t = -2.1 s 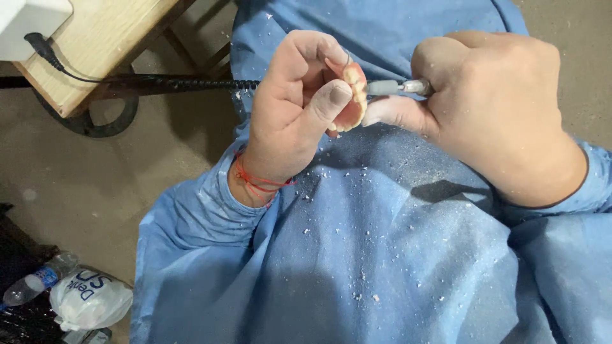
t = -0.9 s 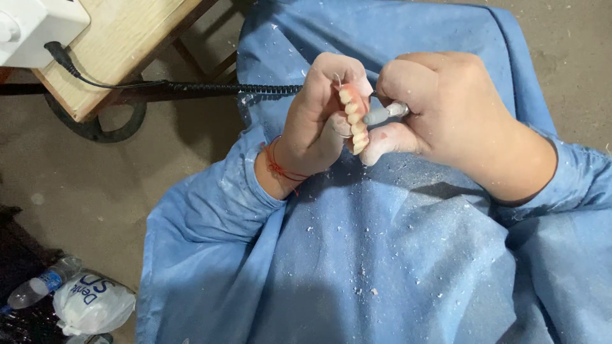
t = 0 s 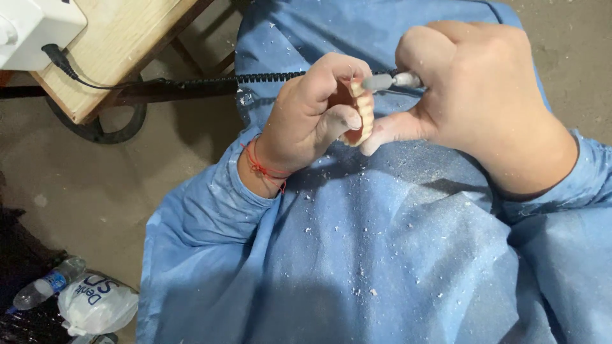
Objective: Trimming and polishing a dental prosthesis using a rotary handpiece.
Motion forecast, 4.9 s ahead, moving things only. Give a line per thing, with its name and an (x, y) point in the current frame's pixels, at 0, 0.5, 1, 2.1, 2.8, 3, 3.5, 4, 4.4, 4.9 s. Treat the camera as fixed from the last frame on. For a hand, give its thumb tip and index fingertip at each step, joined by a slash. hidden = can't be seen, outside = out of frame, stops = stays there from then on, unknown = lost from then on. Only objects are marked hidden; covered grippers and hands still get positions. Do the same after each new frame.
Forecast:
pink denture with white teeth: (361, 109) (354, 98) (356, 99) (357, 106) (360, 99) (356, 95) (357, 98) (356, 102) (360, 100) (349, 89)
rotary handpiece with grey bur: (407, 79) (403, 99) (407, 95) (401, 110) (409, 100) (404, 86) (402, 98) (403, 85) (406, 73) (402, 94)
left hand: (360, 106)/(367, 90) (347, 95)/(359, 72) (347, 91)/(354, 75) (345, 101)/(367, 74) (352, 99)/(362, 44) (352, 90)/(330, 12) (348, 92)/(367, 55) (344, 96)/(365, 59) (351, 96)/(368, 55) (338, 83)/(351, 45)
right hand: (368, 151)/(422, 76) (363, 139)/(409, 88) (366, 142)/(413, 87) (361, 155)/(400, 97) (371, 147)/(414, 87) (370, 142)/(405, 85) (369, 145)/(403, 85) (374, 149)/(406, 78) (367, 143)/(417, 71) (365, 135)/(409, 82)

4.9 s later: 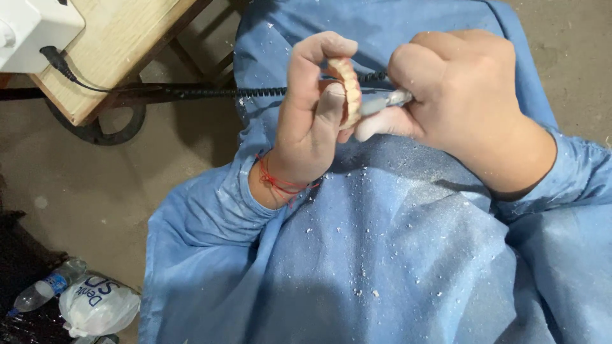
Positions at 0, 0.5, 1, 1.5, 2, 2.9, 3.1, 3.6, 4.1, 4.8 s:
pink denture with white teeth: (349, 94) (341, 88) (339, 83) (347, 91) (346, 89) (338, 85) (349, 93) (355, 99) (359, 100) (359, 125)
rotary handpiece with grey bur: (402, 97) (405, 90) (404, 86) (402, 87) (399, 92) (399, 87) (398, 104) (400, 75) (402, 107) (401, 102)
left hand: (339, 88)/(351, 50) (340, 89)/(338, 48) (335, 84)/(331, 45) (338, 78)/(350, 49) (334, 77)/(350, 49) (326, 75)/(338, 46) (337, 78)/(356, 51) (348, 89)/(365, 58) (350, 95)/(365, 59) (351, 103)/(360, 91)
right hand: (365, 138)/(408, 85) (354, 126)/(438, 91) (356, 117)/(445, 89) (357, 130)/(418, 83) (359, 122)/(422, 85) (354, 125)/(426, 89) (358, 147)/(408, 94) (365, 150)/(409, 82) (360, 147)/(412, 96) (372, 180)/(404, 96)

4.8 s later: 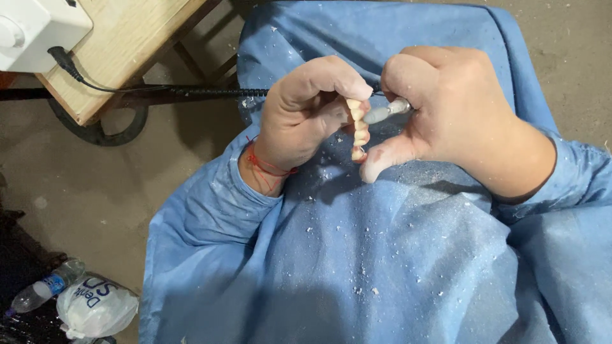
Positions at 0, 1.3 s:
right hand: (372, 181)/(403, 98) (365, 174)/(416, 106)

